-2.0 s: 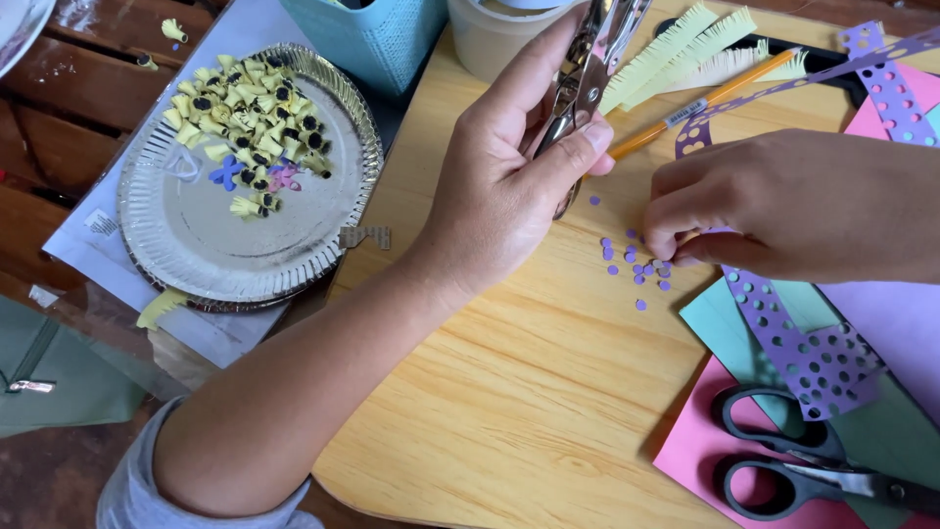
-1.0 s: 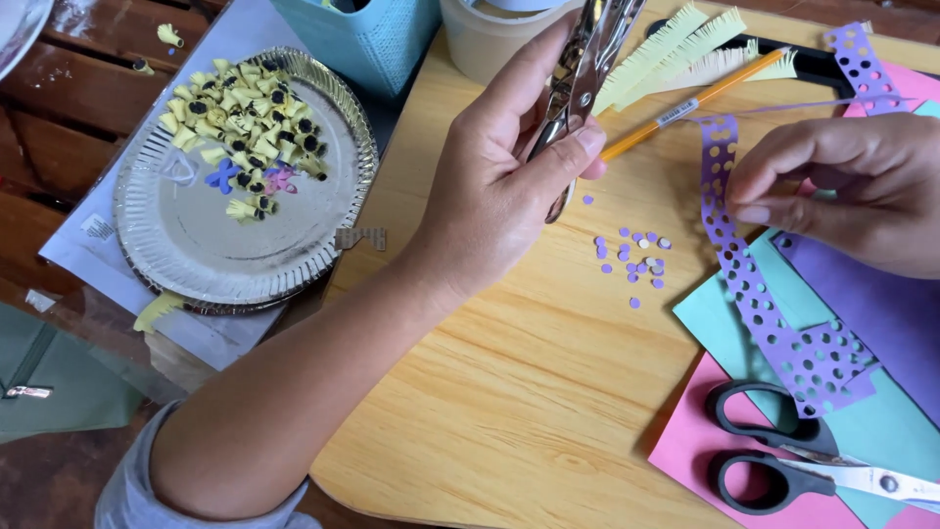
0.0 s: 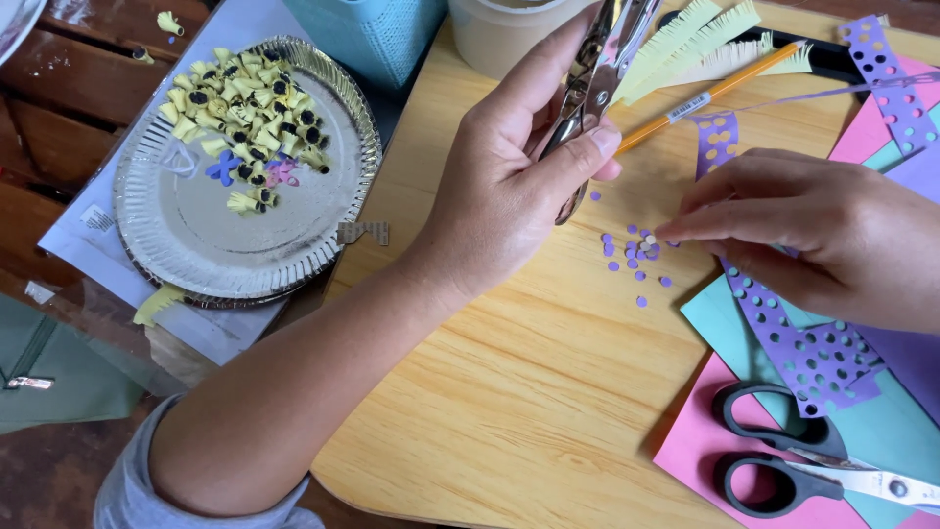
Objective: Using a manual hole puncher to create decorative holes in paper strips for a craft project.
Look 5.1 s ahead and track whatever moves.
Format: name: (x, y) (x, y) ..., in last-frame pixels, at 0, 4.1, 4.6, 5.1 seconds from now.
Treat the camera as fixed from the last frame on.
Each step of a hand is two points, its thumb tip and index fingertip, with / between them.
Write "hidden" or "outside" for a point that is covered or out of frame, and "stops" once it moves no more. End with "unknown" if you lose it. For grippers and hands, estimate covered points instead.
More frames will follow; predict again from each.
metal hole puncher: (596, 85) (596, 101) (622, 106) (643, 146)
purple paper sheet: (911, 350) hidden hidden (918, 228)
perforated purple paper strip: (786, 338) (786, 338) (906, 336) outside
left hand: (609, 130)/(602, 5) (621, 152)/(629, 104) (636, 161)/(648, 120) (618, 220)/(680, 145)

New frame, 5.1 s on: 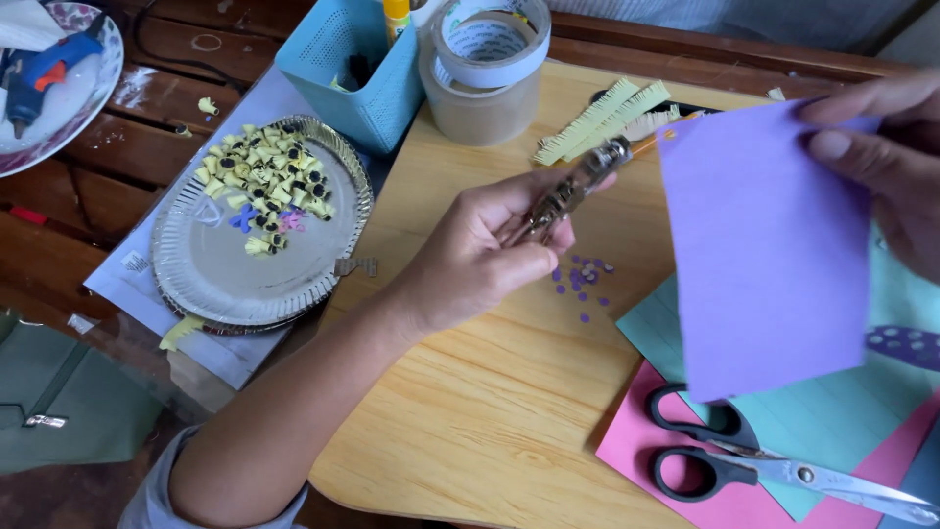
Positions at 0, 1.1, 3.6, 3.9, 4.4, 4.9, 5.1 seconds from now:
metal hole puncher: (567, 195) (600, 220) (587, 223) (597, 205) (685, 253) (653, 228) (642, 225)
purple paper sheet: (767, 250) (748, 261) (829, 250) (753, 303) (795, 340) (866, 214) (806, 208)
left hand: (554, 252)/(594, 194) (521, 238)/(598, 180) (561, 274)/(589, 253) (544, 267)/(583, 218) (601, 277)/(642, 251) (603, 253)/(629, 216) (603, 250)/(612, 221)
right hand: (816, 148)/(824, 119) (772, 236)/(767, 209) (862, 236)/(862, 176) (795, 293)/(761, 258) (877, 339)/(827, 319) (886, 238)/(863, 221) (825, 251)/(815, 217)

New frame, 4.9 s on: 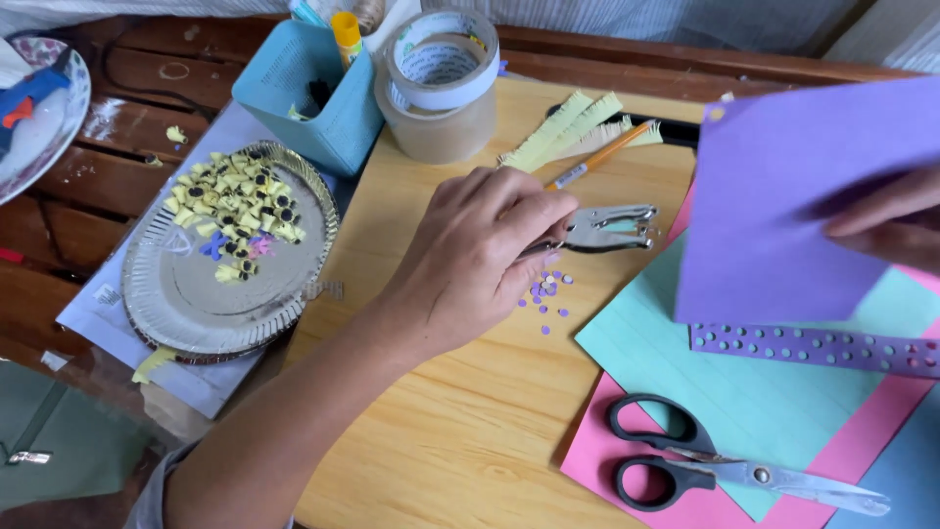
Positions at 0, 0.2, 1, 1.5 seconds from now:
metal hole puncher: (590, 231) (580, 228) (571, 219) (568, 217)
purple paper sheet: (801, 203) (741, 201) (719, 258) (724, 257)
left hand: (548, 257)/(565, 221) (548, 255)/(550, 226) (542, 246)/(546, 208) (539, 247)/(539, 213)
right hand: (820, 225)/(798, 210) (762, 242)/(750, 209) (732, 280)/(717, 238) (745, 282)/(747, 210)

